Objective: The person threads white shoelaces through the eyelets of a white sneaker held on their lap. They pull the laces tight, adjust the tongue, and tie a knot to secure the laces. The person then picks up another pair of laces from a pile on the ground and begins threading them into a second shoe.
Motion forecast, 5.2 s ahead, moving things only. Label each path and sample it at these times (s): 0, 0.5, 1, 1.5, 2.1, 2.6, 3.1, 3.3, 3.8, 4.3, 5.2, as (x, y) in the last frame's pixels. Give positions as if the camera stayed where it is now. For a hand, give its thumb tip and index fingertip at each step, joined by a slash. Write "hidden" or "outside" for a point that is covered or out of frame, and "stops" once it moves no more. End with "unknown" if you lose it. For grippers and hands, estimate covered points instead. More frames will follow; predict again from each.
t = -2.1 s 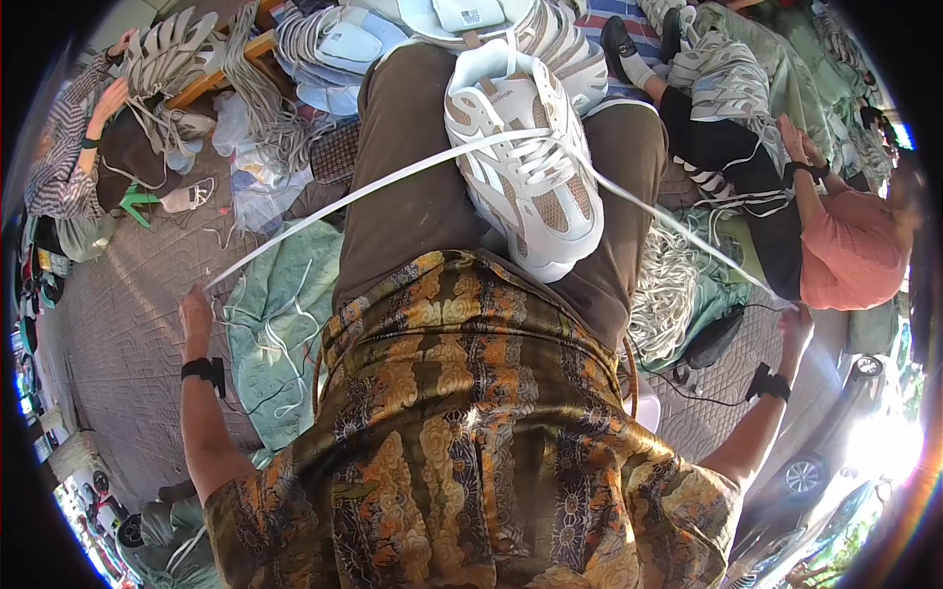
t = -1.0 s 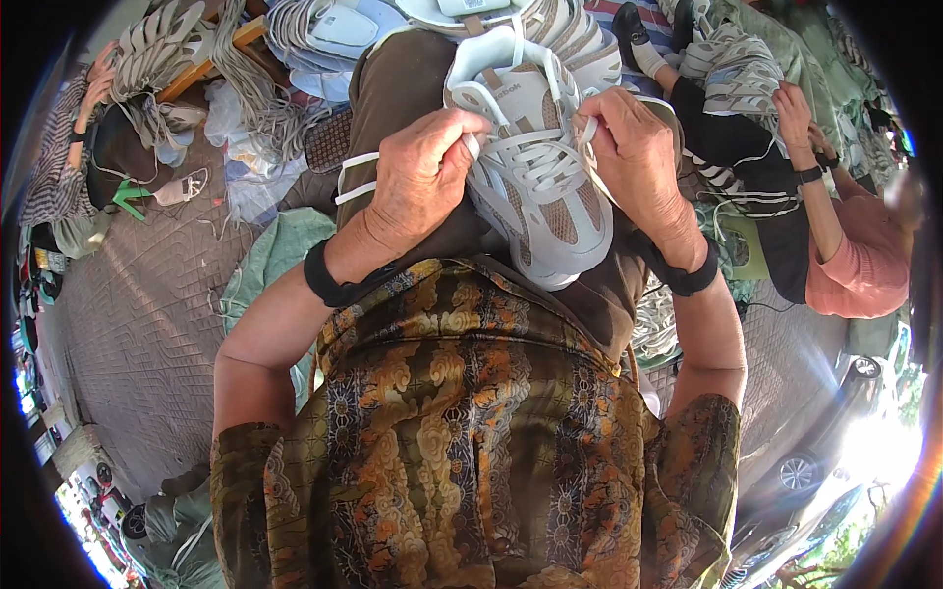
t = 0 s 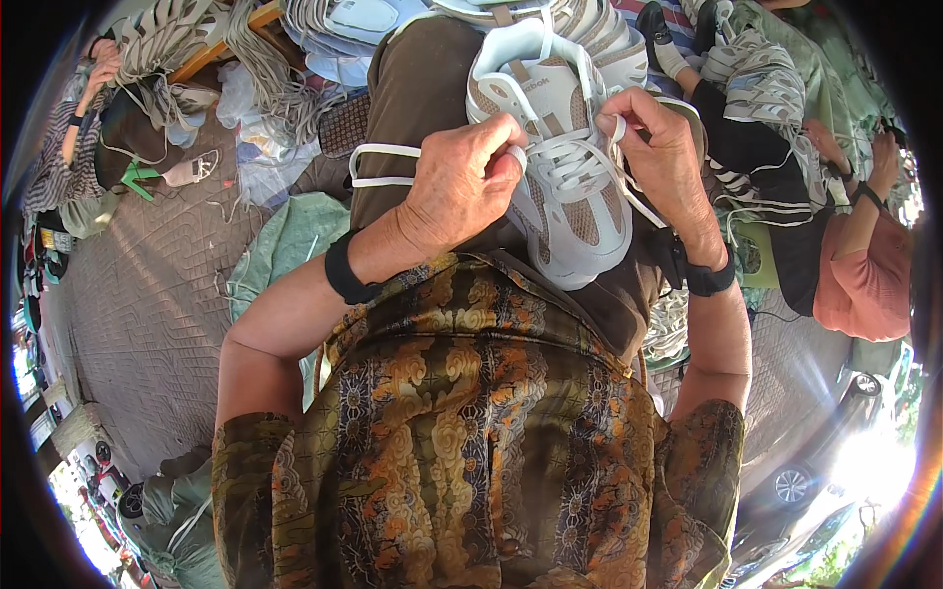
white and beige sneaker: (557, 156) (555, 157) (514, 162) (523, 166) (528, 166) (530, 168) (526, 165) (524, 164) (534, 173) (543, 174) (551, 156)
white shoelace: (567, 156) (577, 164) (558, 157) (556, 158) (546, 155) (548, 156) (539, 156) (535, 154) (543, 162) (515, 188) (560, 157)
left hand: (511, 153)/(515, 144) (531, 153)/(538, 134) (496, 145)/(517, 127) (498, 149)/(502, 138) (522, 128)/(505, 121) (520, 144)/(511, 140) (497, 149)/(490, 138) (491, 141)/(484, 131) (508, 136)/(504, 134) (543, 361)/(563, 351) (474, 105)/(475, 100)
right hand: (604, 121)/(610, 120) (623, 135)/(611, 119) (576, 110)/(553, 96) (568, 125)/(560, 115) (558, 131)/(554, 121) (542, 95)/(538, 95) (535, 100)/(532, 97) (544, 96)/(540, 96) (539, 94)/(538, 89) (488, 134)/(482, 120) (656, 182)/(650, 174)

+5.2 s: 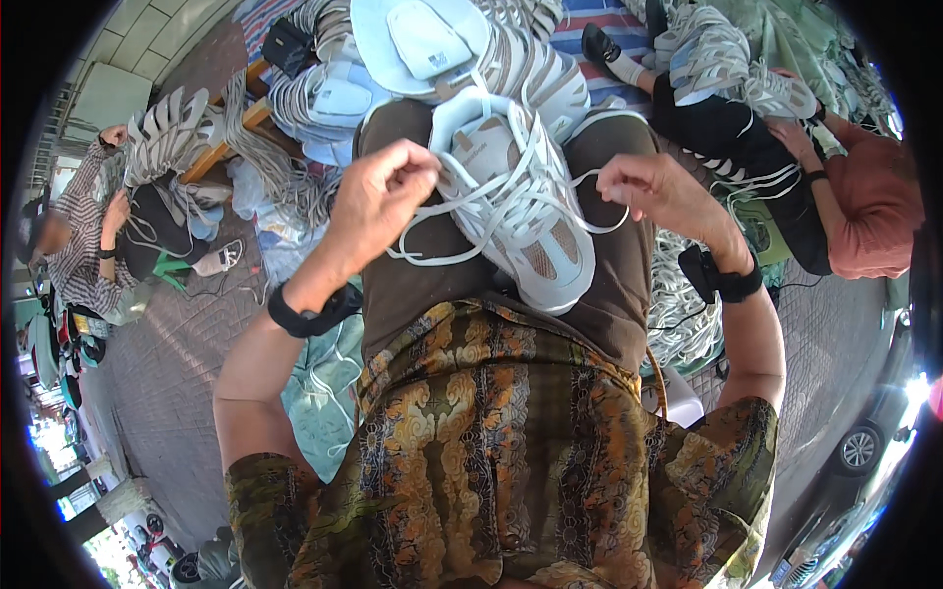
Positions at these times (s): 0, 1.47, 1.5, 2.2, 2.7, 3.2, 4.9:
left hand: (432, 177)/(434, 172) (349, 242)/(344, 250) (347, 246)/(342, 253) (286, 265)/(279, 272) (266, 272)/(270, 262) (497, 223)/(485, 204) (481, 271)/(489, 254)
right hand: (612, 195)/(605, 190) (587, 117)/(568, 123) (585, 115)/(566, 120) (574, 120)/(582, 166) (557, 143)/(547, 146) (529, 167)/(524, 155) (703, 65)/(697, 62)

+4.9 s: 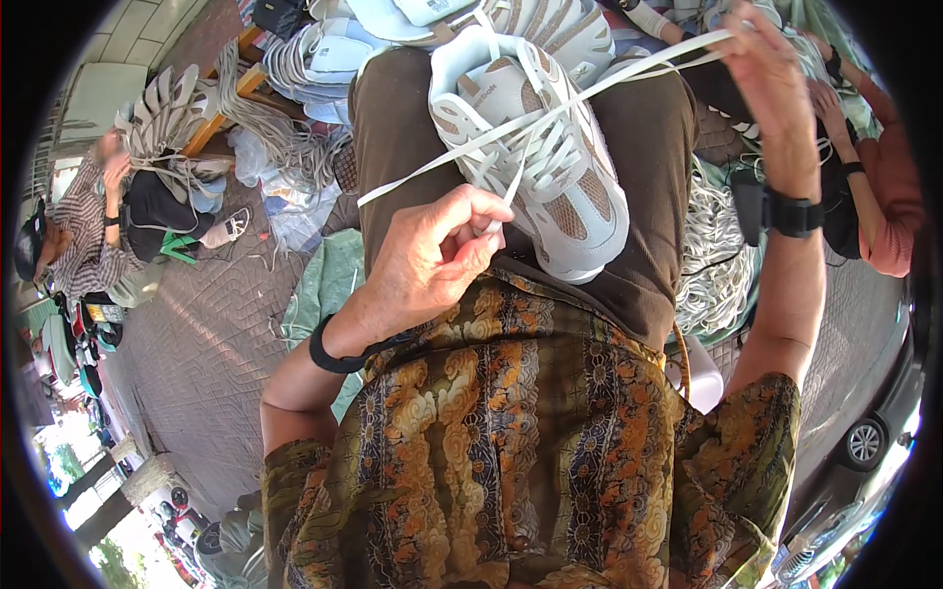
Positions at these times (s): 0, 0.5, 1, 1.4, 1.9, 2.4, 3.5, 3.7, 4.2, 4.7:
white and beige sneaker: (533, 155) (533, 155) (533, 155) (533, 155) (502, 154) stops
white shoelace: (542, 140) (540, 136) (546, 118) (538, 120) (527, 142) (541, 131) (251, 184) (472, 112) (550, 118) (524, 129)
left hand: (493, 237)/(502, 217) (480, 188)/(486, 143) (441, 166)/(440, 165) (401, 131)/(412, 116) (404, 152)/(414, 143) (372, 207)/(377, 185) (151, 218)/(206, 88) (248, 180)/(283, 137) (434, 136)/(437, 142) (500, 107)/(507, 112)

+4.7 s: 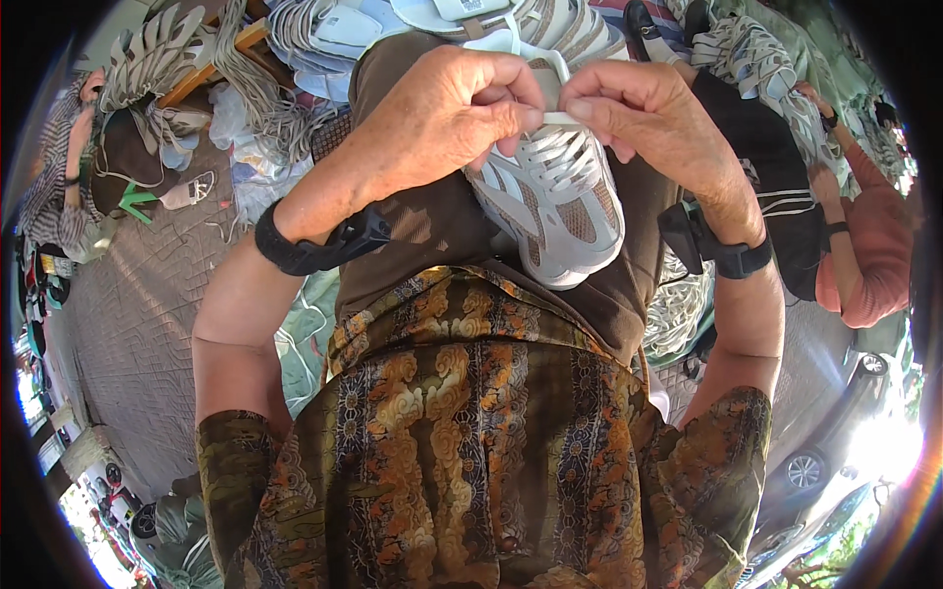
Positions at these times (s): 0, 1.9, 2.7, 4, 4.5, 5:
white shoelace: (557, 141) (560, 148) (557, 158) (557, 163) (553, 165) (551, 171)
left hand: (541, 116)/(542, 122) (529, 75)/(535, 74) (525, 84)/(528, 85) (525, 97)/(529, 89) (499, 109)/(515, 107) (506, 106)/(529, 100)
right hand: (574, 108)/(557, 106) (591, 122)/(581, 107) (578, 128)/(573, 115) (577, 122)/(558, 109) (571, 135)/(554, 120) (557, 147)/(532, 126)

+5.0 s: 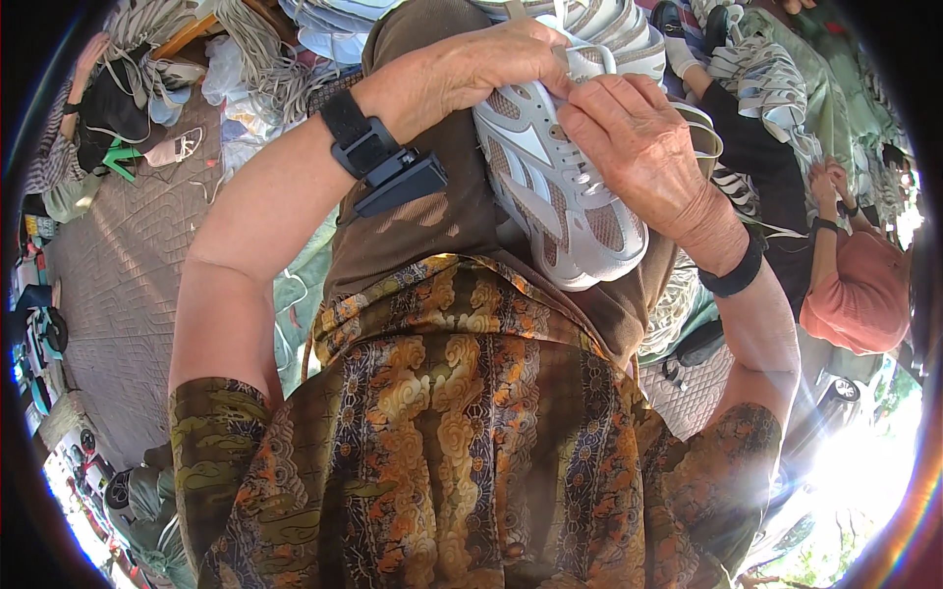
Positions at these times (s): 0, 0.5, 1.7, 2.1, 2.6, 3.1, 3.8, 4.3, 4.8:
white and beige sneaker: (560, 159) (570, 148) (581, 162) (574, 151) stops
white shoelace: (584, 165) (592, 155) (596, 134) (576, 120) (494, 122) (598, 145) stops
left hand: (537, 87)/(564, 85) (543, 68)/(541, 53) (499, 137)/(494, 119) (420, 136)/(415, 112) (306, 170)/(302, 168) (264, 176)/(258, 179) (271, 180)/(262, 185) (284, 183)/(276, 187) (284, 191)/(277, 194)
right hand: (592, 141)/(572, 114) (479, 310)/(440, 292) (659, 160)/(661, 152) (751, 159)/(738, 132) (690, 94)/(681, 97) (672, 103)/(657, 99) (642, 124)/(643, 125) (671, 145)/(659, 123) (665, 98)/(669, 96)

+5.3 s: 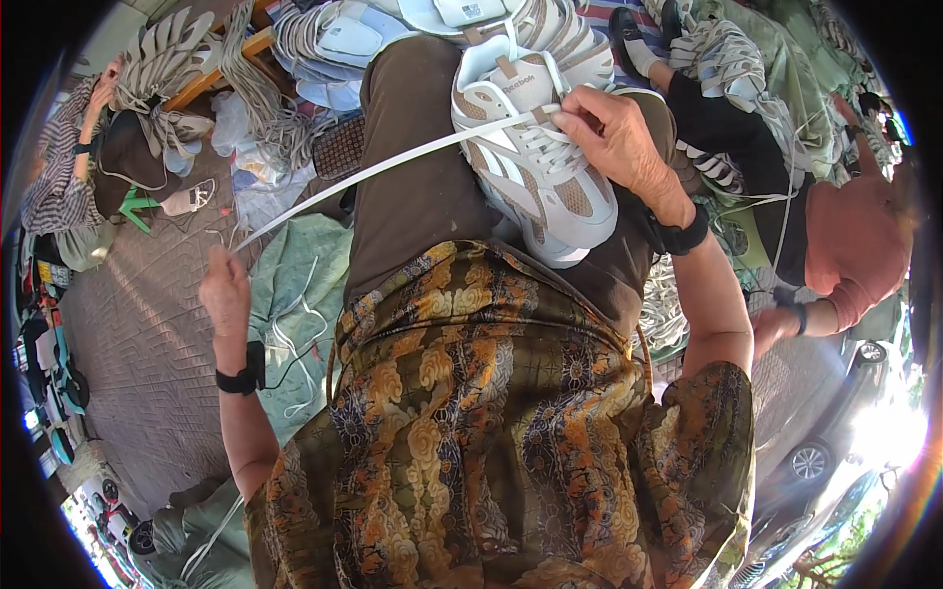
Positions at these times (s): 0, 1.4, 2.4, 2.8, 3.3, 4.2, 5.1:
white and beige sneaker: (533, 147) (571, 167) (571, 167) (571, 167) (571, 167) (545, 150) (545, 159)
white shoelace: (533, 130) (595, 113) (558, 126) (532, 140) (533, 147) (539, 141) (534, 150)
left hand: (230, 258)/(227, 262) (469, 126)/(479, 132) (546, 87)/(562, 77) (522, 89)/(533, 83) (520, 121)/(509, 120) (507, 124)/(501, 132) (499, 124)/(482, 134)
right hand: (561, 117)/(575, 117) (699, 85)/(682, 80) (585, 69)/(584, 70) (530, 80)/(540, 87) (523, 97)/(523, 91) (511, 75)/(514, 69) (499, 74)/(500, 70)

